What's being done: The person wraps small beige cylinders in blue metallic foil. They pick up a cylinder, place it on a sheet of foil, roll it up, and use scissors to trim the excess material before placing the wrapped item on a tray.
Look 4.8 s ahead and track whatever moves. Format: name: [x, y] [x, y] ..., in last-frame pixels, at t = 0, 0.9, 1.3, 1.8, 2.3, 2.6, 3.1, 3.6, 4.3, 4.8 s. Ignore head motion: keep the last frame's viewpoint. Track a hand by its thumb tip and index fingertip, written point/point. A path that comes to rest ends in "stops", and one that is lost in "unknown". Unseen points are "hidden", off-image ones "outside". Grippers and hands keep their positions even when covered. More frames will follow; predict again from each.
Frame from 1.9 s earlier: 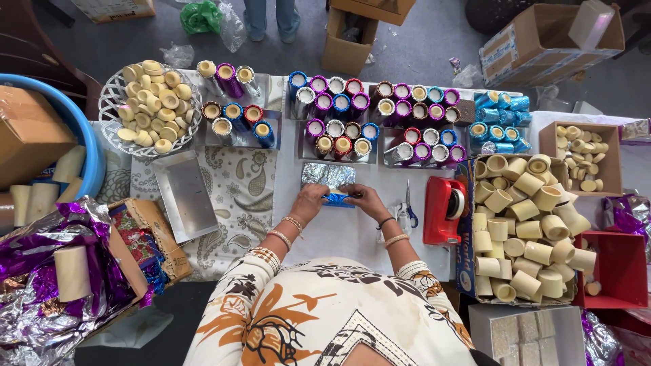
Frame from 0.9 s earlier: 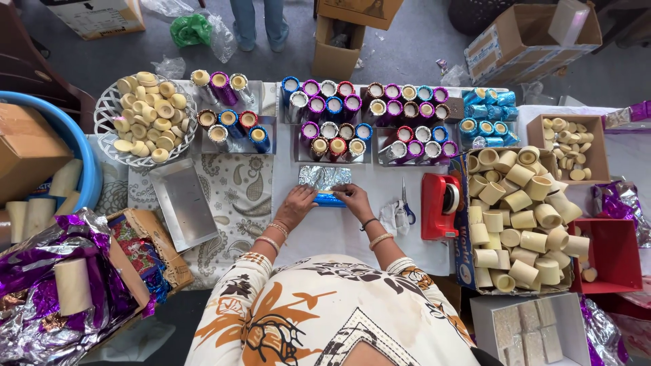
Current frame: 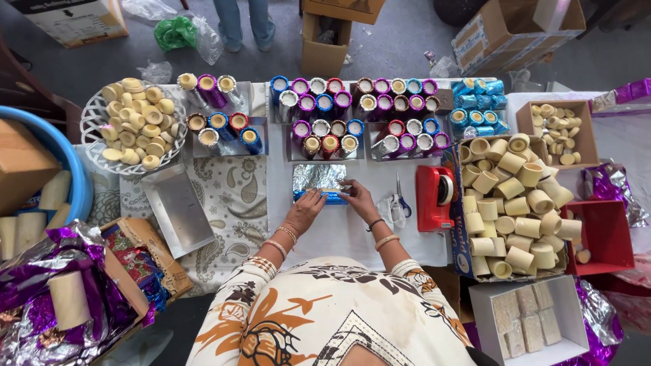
left hand: [316, 205]/[325, 193] [313, 200]/[326, 189] [313, 199]/[325, 189] [310, 200]/[323, 190] [311, 203]/[323, 192] [309, 203]/[322, 192] [310, 203]/[320, 193] [310, 203]/[320, 193] [311, 203]/[321, 194] [310, 195]/[309, 192]
right hand: [339, 194]/[340, 184] [449, 210]/[452, 211] [449, 211]/[448, 213] [442, 221]/[446, 222] [434, 230]/[434, 232] [381, 219]/[381, 218] [332, 190]/[332, 188] [330, 192]/[327, 183] [342, 175]/[341, 172] [328, 201]/[324, 193]

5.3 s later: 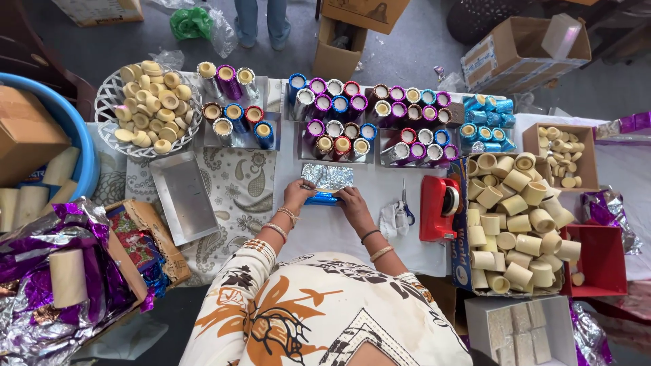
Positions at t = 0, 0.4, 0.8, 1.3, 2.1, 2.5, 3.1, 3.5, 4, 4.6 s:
right hand: [339, 203]/[334, 195] [426, 217]/[433, 210] [452, 229]/[456, 229] [454, 229]/[453, 226] [449, 240]/[449, 240] [380, 224]/[380, 222] [321, 192]/[323, 189] [322, 193]/[323, 181] [333, 188]/[331, 184] [327, 203]/[321, 190]

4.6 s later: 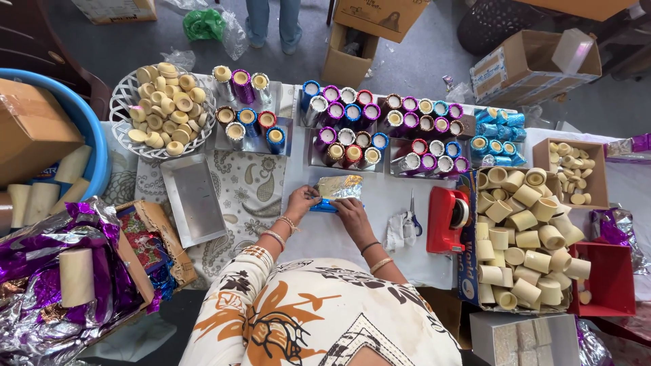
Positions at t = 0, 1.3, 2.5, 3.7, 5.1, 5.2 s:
left hand: [321, 199]/[319, 194] [334, 179]/[338, 174] [323, 183]/[321, 178] [322, 203]/[327, 200] [328, 210]/[331, 203] [328, 209]/[331, 202]
right hand: [336, 213]/[331, 201] [342, 208]/[334, 197] [342, 207]/[332, 195] [339, 202]/[337, 188] [343, 205]/[336, 198] [344, 206]/[336, 197]

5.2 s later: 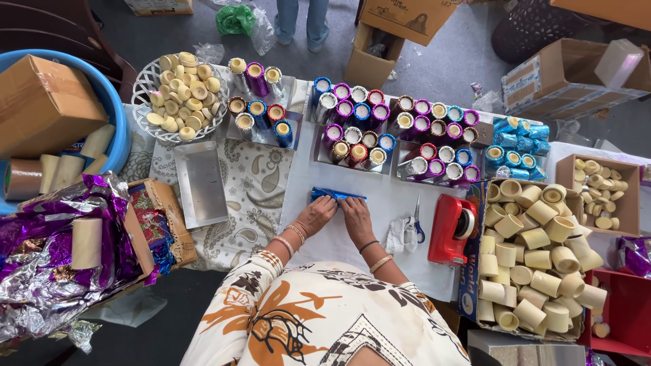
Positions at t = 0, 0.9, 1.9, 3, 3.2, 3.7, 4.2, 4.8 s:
left hand: [330, 210]/[334, 203] [317, 202]/[317, 201] [324, 201]/[335, 194] stops
right hand: [346, 208]/[340, 198] [345, 208]/[338, 198] [344, 212]/[339, 198] [458, 253]/[460, 254] [459, 253]/[463, 256] [458, 263]/[467, 265] [458, 266]/[462, 270] [408, 260]/[407, 258]

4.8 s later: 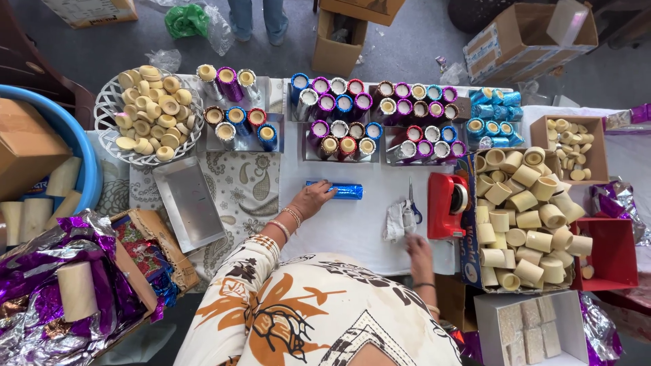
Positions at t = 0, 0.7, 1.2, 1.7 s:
right hand: [410, 237]/[409, 235] [348, 188]/[348, 190] [345, 190]/[350, 190] [346, 194]/[354, 197]

